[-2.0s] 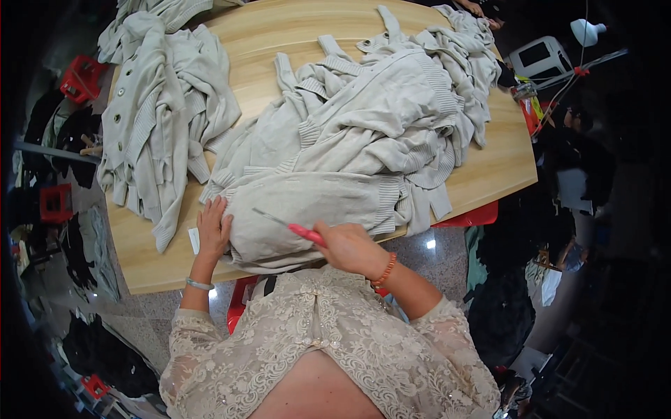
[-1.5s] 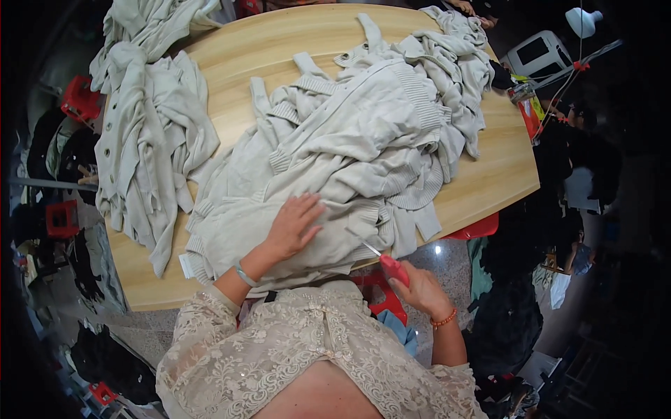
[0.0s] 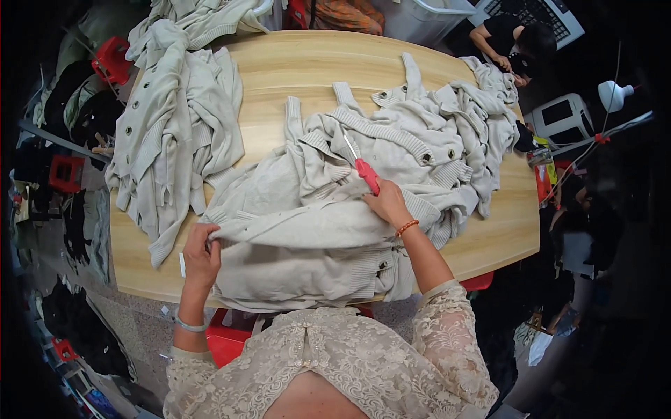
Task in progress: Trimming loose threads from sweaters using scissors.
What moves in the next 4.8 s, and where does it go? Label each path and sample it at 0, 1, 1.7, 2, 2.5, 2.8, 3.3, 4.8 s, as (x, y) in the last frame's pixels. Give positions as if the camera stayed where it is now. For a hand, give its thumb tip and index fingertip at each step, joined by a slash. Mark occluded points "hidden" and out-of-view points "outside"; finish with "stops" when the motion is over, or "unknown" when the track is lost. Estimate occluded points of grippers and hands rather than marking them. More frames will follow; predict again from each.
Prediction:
red-handled scissors: (363, 168) (337, 300) (311, 311) (315, 315) (331, 317) (339, 317) (364, 314) (421, 276)
light grey buttoned cardigan: (309, 215) (286, 237) (296, 237) (298, 236) (304, 236) (307, 229) (307, 231) (298, 232)
left hand: (212, 241)/(214, 228) (228, 276)/(227, 269) (262, 277)/(261, 269) (278, 283)/(281, 270) (297, 281)/(305, 272) (310, 275)/(314, 271) (337, 271)/(341, 267) (371, 278)/(372, 274)
right hand: (365, 195)/(374, 189) (350, 314)/(344, 300) (325, 328)/(328, 318) (323, 331)/(328, 321) (336, 335)/(343, 325) (345, 336)/(353, 330) (369, 331)/(377, 327) (426, 292)/(430, 290)

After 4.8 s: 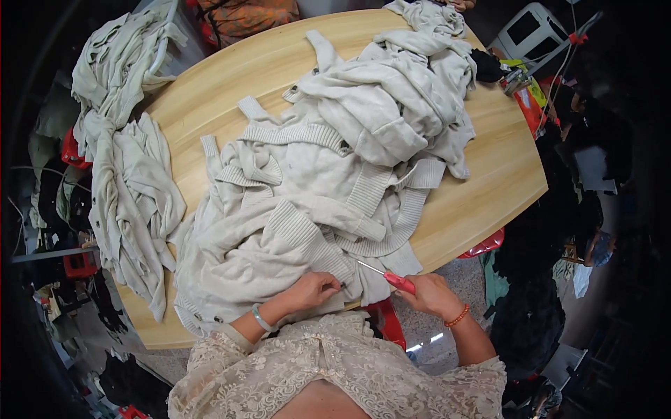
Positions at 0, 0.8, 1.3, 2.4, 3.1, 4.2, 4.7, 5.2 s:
red-handled scissors: (391, 278) (432, 218) (276, 239) hidden (262, 255) (369, 305) (319, 205) (314, 238)
light grey buttoned cardigan: (257, 262) (278, 284) (278, 284) hidden hidden hidden hidden hidden
light grey buttoned cardigan: (362, 113) (366, 103) (272, 221) (393, 182) (237, 263) (243, 303) (257, 266) (247, 272)
left hand: (335, 291)/(336, 286) (310, 157)/(327, 138) (228, 357)/(230, 342) outside (225, 322)/(219, 305) (193, 388)/(195, 383) (187, 306)/(190, 305) (180, 326)/(180, 321)
right hand: (400, 296)/(407, 289) (410, 240)/(419, 220) (296, 269)/(284, 252) (579, 120)/(588, 87) (273, 283)/(275, 272) (360, 330)/(359, 317) (318, 244)/(323, 222) (322, 265)/(322, 252)

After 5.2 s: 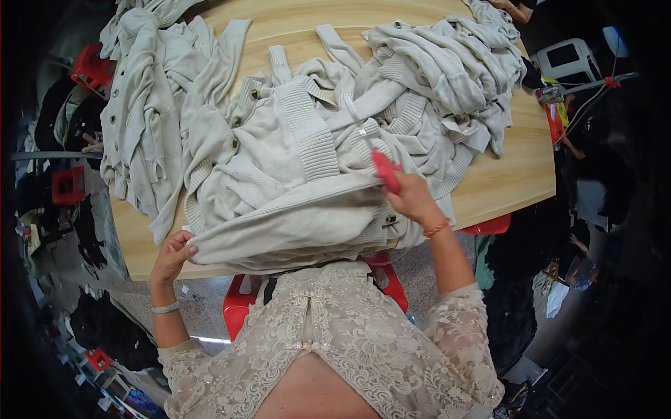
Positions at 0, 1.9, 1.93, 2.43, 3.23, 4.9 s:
red-handled scissors: (381, 162) (382, 210) (380, 211) (300, 220) (257, 262) (185, 202)
light grey buttoned cardigan: (283, 194) (283, 184) (283, 184) (283, 184) (286, 189) (256, 174)
left hand: (193, 247)/(194, 241) (355, 202)/(350, 169) (350, 202)/(341, 168) (259, 212)/(234, 192) (214, 235)/(209, 225) (186, 264)/(173, 249)
right hand: (383, 191)/(385, 178) (397, 229)/(401, 217) (397, 231)/(399, 219) (324, 235)/(327, 222) (287, 266)/(280, 255) (219, 220)/(212, 196)

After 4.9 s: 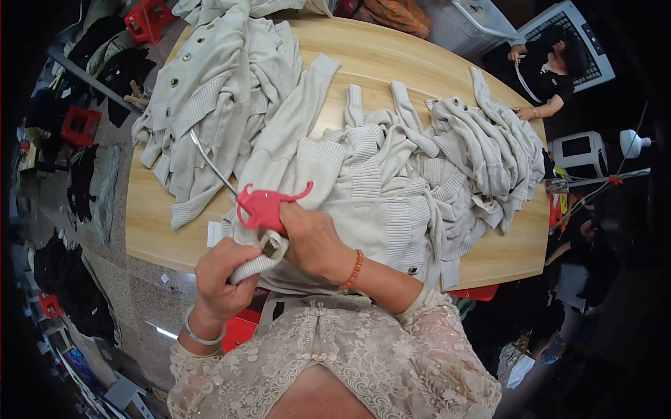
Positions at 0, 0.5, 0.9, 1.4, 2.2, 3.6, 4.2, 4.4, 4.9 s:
red-handled scissors: (252, 203) (486, 167) (421, 256) (327, 292) (359, 297) (406, 292) (426, 292) (430, 292) (434, 286)
light grey buttoned cardigan: (315, 199) (338, 199) (322, 209) (324, 210) (332, 207) (323, 208) (322, 210) (330, 210) (327, 204)
left hand: (248, 266)/(248, 249) (243, 248)/(251, 236) (272, 270)/(275, 258) (272, 272)/(272, 262) (304, 266)/(307, 259) (360, 256)/(366, 249) (383, 254)/(386, 247) (396, 254)/(404, 246) (405, 239)/(407, 238)
right hand: (281, 232)/(284, 208) (470, 197)/(476, 181) (427, 274)/(431, 259) (352, 307)/(350, 293) (374, 314)/(378, 301) (415, 308)/(418, 299) (433, 307)/(435, 300) (436, 307)/(438, 298) (439, 301)/(443, 296)

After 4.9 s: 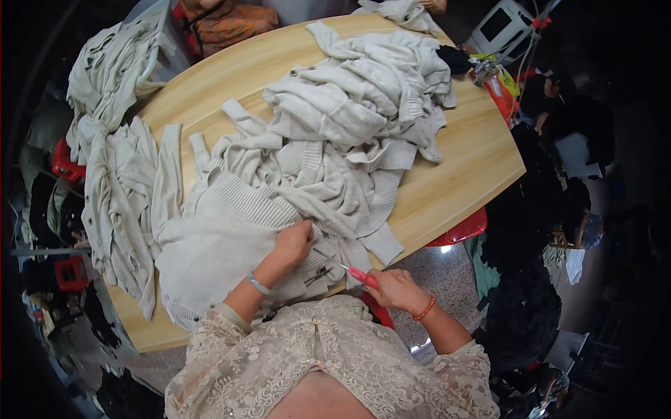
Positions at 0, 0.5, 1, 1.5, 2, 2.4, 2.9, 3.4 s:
red-handled scissors: (355, 273) (433, 106) (261, 187) (373, 178) (417, 120) outside (171, 262) (207, 249)
light grey buttoned cardigan: (225, 246) (205, 260) stops
light grey buttoned cardigan: (325, 110) (345, 109) (352, 114) (333, 145) (337, 156) (339, 147) (191, 267) (191, 256)
left hand: (307, 240)/(308, 237) (308, 263)/(308, 255) (302, 242)/(293, 218) (278, 219)/(272, 201) (272, 278)/(274, 256) (316, 300)/(323, 283) (203, 297)/(212, 287) (208, 274)/(176, 258)
right hand: (369, 287)/(375, 279) (408, 120)/(418, 130) (285, 223)/(289, 208) (347, 217)/(352, 198) (409, 139)/(406, 130) (443, 12)/(413, 6) (204, 297)/(188, 268) (227, 277)/(220, 265)

